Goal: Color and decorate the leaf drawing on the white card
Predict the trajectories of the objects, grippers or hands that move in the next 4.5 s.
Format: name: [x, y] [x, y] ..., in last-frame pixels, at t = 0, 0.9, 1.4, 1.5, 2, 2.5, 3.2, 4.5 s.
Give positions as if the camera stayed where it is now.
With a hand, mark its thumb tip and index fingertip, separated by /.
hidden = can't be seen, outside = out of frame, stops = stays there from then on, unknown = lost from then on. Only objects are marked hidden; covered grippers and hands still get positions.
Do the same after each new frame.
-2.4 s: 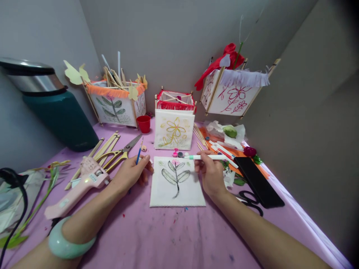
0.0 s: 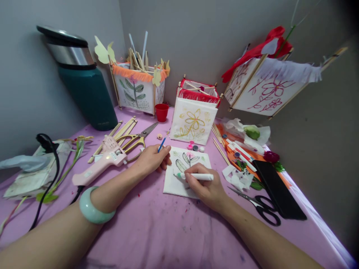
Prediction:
right hand: [187, 176]/[186, 179] [187, 174]/[185, 175] [188, 171]/[186, 173] [190, 170]/[188, 173] [191, 171]/[190, 175] [190, 173]/[190, 177] [190, 172]/[191, 177] [193, 174]/[194, 180]

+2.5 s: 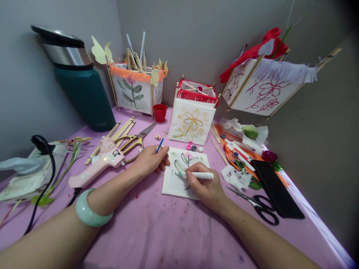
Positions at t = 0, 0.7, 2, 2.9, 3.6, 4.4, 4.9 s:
white marker with green tip: [195, 175] [196, 174] [199, 177] [208, 176] [203, 181] [207, 177] [207, 179]
right hand: [189, 174]/[188, 178] [189, 173]/[189, 178] [191, 175]/[193, 181] [199, 172]/[200, 177] [195, 178]/[196, 183] [198, 174]/[199, 180] [198, 177]/[200, 183]

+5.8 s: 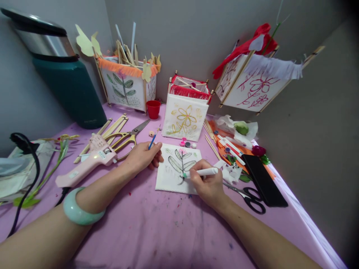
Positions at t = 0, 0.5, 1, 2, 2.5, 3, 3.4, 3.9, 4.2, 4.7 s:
white marker with green tip: [200, 173] [191, 175] [187, 177] [185, 177] [190, 175] [189, 178] [189, 175] [191, 174] [194, 175] [196, 174]
right hand: [192, 171]/[194, 176] [183, 172]/[184, 177] [179, 177]/[178, 179] [178, 177]/[178, 179] [183, 173]/[182, 176] [181, 176]/[182, 181] [181, 174]/[181, 178] [183, 173]/[183, 177] [185, 173]/[186, 178] [187, 171]/[188, 176]

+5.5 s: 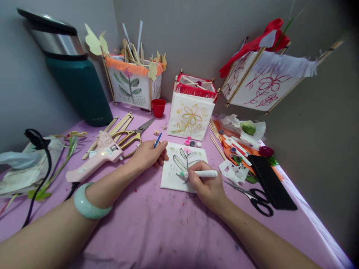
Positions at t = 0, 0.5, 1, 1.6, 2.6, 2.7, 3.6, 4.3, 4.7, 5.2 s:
white marker with green tip: [198, 174] [198, 174] [198, 176] [193, 180] [199, 175] [196, 176] [195, 176] [198, 175] [197, 177] [204, 172]
right hand: [190, 172]/[191, 176] [191, 172]/[192, 177] [191, 173]/[190, 177] [185, 179]/[184, 181] [190, 173]/[190, 178] [189, 174]/[190, 179] [188, 175]/[188, 179] [190, 174]/[191, 179] [189, 175]/[191, 181] [194, 171]/[195, 176]

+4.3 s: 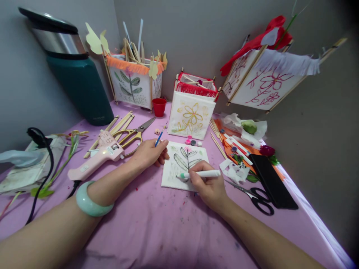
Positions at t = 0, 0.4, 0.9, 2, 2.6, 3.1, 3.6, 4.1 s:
white marker with green tip: [199, 174] [198, 176] [205, 171] [205, 176] [207, 175] [210, 174] [212, 175] [209, 175]
right hand: [191, 173]/[191, 177] [189, 174]/[191, 180] [195, 169]/[196, 175] [197, 173]/[197, 179] [199, 172]/[199, 177] [200, 172]/[201, 178] stops

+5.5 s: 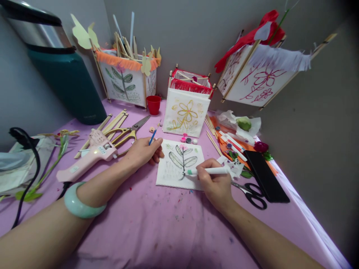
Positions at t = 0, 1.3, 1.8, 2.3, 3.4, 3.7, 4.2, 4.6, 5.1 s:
white marker with green tip: [207, 171] [199, 177] [203, 177] [200, 178] [199, 179] [196, 180] [192, 180] [195, 181] [203, 177]
right hand: [199, 167]/[199, 174] [192, 174]/[193, 180] [193, 175]/[195, 182] [191, 176]/[191, 181] [190, 178]/[190, 183] [186, 179]/[185, 184] [185, 181]/[183, 182] [190, 179]/[190, 184] [196, 176]/[198, 181]

